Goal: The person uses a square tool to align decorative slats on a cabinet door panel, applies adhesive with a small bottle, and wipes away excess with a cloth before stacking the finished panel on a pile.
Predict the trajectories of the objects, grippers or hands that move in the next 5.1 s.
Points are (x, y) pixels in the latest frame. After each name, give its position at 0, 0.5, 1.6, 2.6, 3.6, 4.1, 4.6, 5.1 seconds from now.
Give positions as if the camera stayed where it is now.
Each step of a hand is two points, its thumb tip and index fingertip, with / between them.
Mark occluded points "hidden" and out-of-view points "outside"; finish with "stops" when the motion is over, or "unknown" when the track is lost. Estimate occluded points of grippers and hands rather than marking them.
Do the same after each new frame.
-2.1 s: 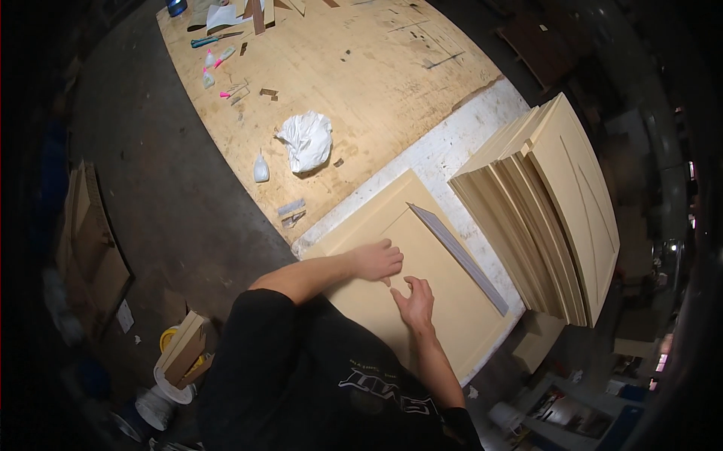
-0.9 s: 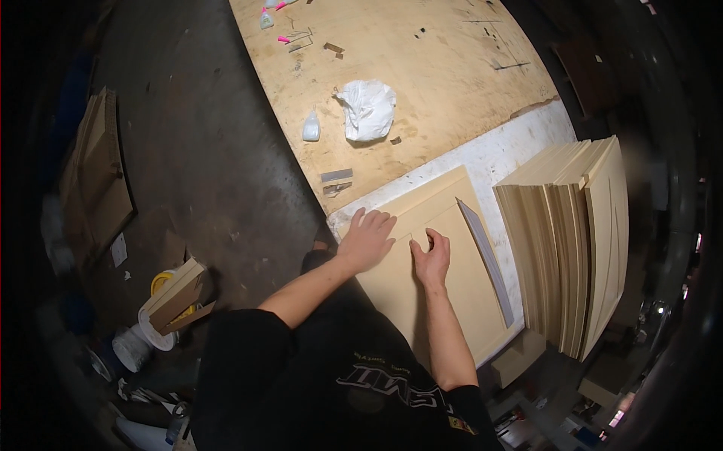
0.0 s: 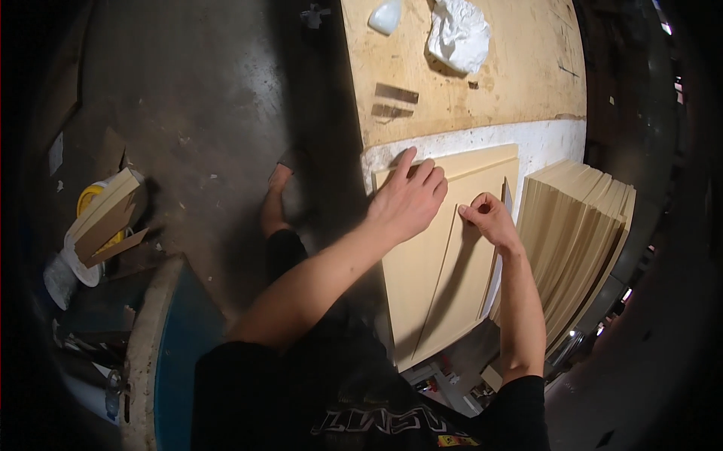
beige cabinet door panel: (443, 248) (443, 248) (443, 248) (443, 248) (443, 248) (427, 259) (410, 248) (429, 232)
left hand: (432, 195)/(432, 184) (434, 187)/(431, 182) (437, 203)/(432, 171) (424, 225)/(446, 197) (406, 232)/(437, 195) (422, 172)/(425, 140) (445, 158)/(434, 142) (430, 132)/(405, 105)
right hand: (460, 206)/(473, 211) (466, 195)/(479, 206) (437, 203)/(447, 209) (432, 249)/(448, 238) (435, 244)/(444, 239) (437, 323)/(443, 328) (416, 341)/(408, 339) (463, 288)/(478, 291)

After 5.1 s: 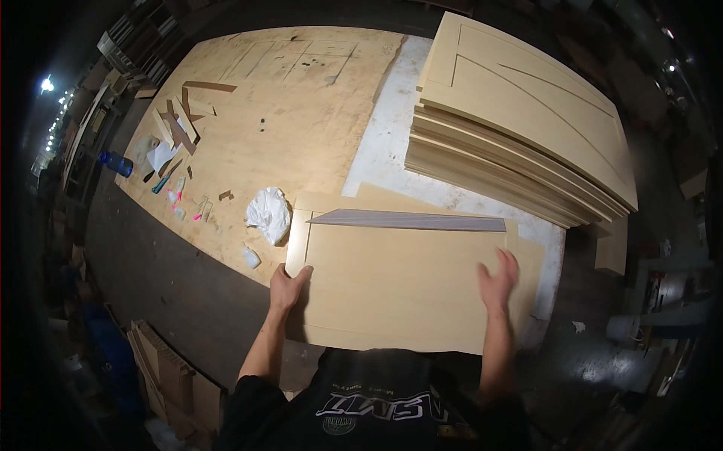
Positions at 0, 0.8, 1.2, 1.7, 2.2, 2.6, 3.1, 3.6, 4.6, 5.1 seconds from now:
beige cabinet door panel: (398, 280) (394, 283) (414, 281) (446, 236) (471, 238) (450, 263) (417, 302) (435, 302) (449, 295) (480, 247)
pointed slat, grey on one side and beige on the other: (409, 220) (400, 186) (392, 188) stops
left hand: (310, 267)/(300, 266) (318, 287)/(305, 277) (311, 273)/(306, 271) (272, 257)/(272, 233) (266, 271)/(259, 225) (273, 283)/(274, 237) (284, 300)/(274, 275) (290, 304)/(284, 263) (299, 313)/(286, 262) (299, 295)/(287, 236)
right hand: (484, 266)/(498, 252) (415, 193)/(419, 177) (508, 274)/(526, 274) (600, 305)/(594, 294) (649, 337)/(656, 324) (644, 366)/(654, 358) (636, 384)/(644, 380) (636, 393)/(641, 387) (644, 375)/(651, 361) (642, 338)/(647, 323)

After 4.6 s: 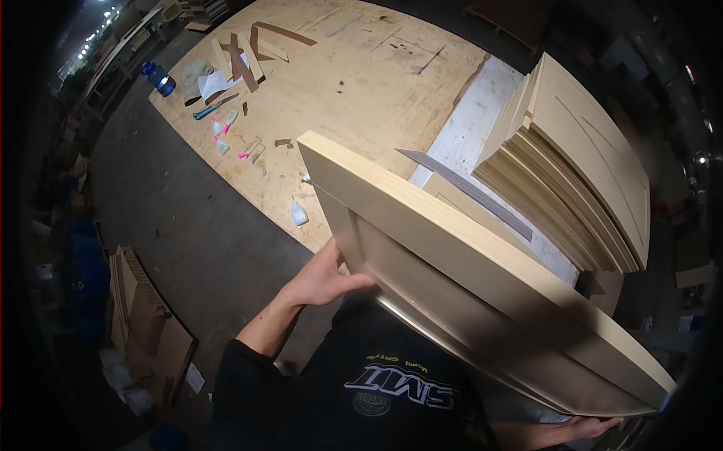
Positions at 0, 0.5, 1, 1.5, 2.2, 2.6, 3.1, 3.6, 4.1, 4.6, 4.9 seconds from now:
beige cabinet door panel: (480, 299) (518, 262) (496, 258) (505, 250) (453, 267) (442, 280) (455, 269) stops
small white glue bottle: (298, 213) (298, 213) (298, 213) (298, 213) (298, 213) (298, 213) (298, 213) (298, 213) (299, 212) (289, 212) (348, 230)
left hand: (373, 282)/(368, 227) (394, 263)/(391, 200) (436, 125)/(455, 104) (434, 93)/(447, 127) (377, 197)/(370, 203) (374, 220)/(363, 224) (397, 249)/(392, 226) (410, 272)/(402, 246) (314, 213)/(298, 209) (298, 212)/(286, 213) (350, 235)/(352, 231)
right hand: (624, 404)/(630, 395) (629, 372)/(632, 362) (583, 356)/(581, 345) (545, 368)/(536, 363) (534, 331)/(544, 326) (525, 328)/(531, 321) (506, 309)/(518, 301) (452, 299)/(463, 287) (456, 295)/(466, 285) (435, 287)/(442, 276) (408, 263)/(414, 250)

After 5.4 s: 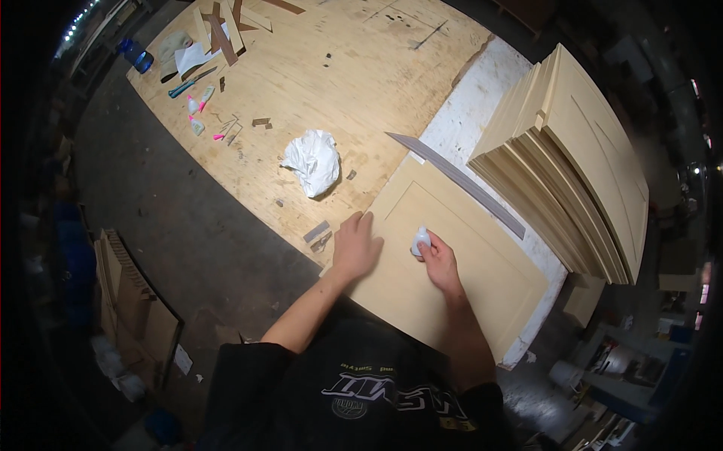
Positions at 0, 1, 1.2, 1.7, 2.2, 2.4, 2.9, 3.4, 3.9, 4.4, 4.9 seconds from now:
pointed slat, grey on one side and beige on the other: (463, 180) (463, 180) (463, 180) (463, 180) (463, 180) (463, 180) (463, 180) (463, 180) (463, 180) (463, 180) (448, 178)
small white glue bottle: (420, 241) (417, 231) (419, 233) (419, 240) (480, 279) (518, 308) (528, 305) (528, 306) (491, 293) (323, 204) (281, 200)
right hand: (420, 243)/(418, 232) (410, 232)/(411, 227) (410, 232)/(410, 227) (414, 239)/(415, 233) (471, 280)/(472, 273) (507, 305)/(510, 301) (521, 301)/(522, 300) (522, 303)/(527, 302) (480, 294)/(484, 286) (459, 237)/(463, 226) (496, 218)/(502, 204)

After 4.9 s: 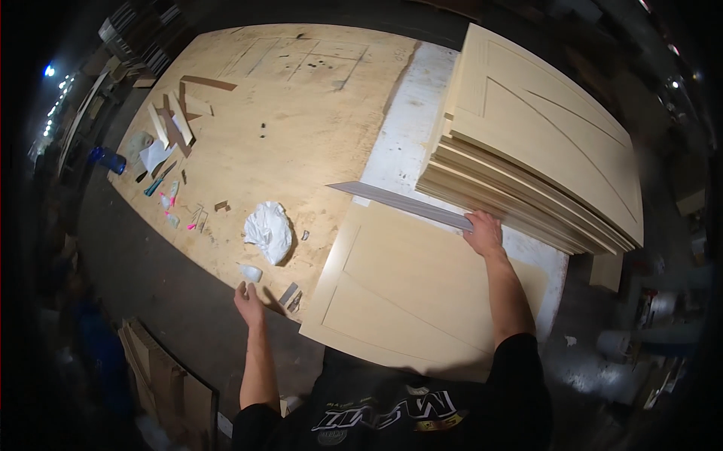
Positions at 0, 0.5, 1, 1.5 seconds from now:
pointed slat, grey on one side and beige on the other: (409, 205) (421, 240) (415, 296) (450, 288)
left hand: (252, 281)/(245, 279) (346, 285)/(340, 261) (399, 283)/(399, 282) (445, 301)/(441, 279)
right hand: (467, 230)/(469, 213) (458, 275)/(454, 272) (460, 342)/(470, 319) (509, 313)/(517, 295)

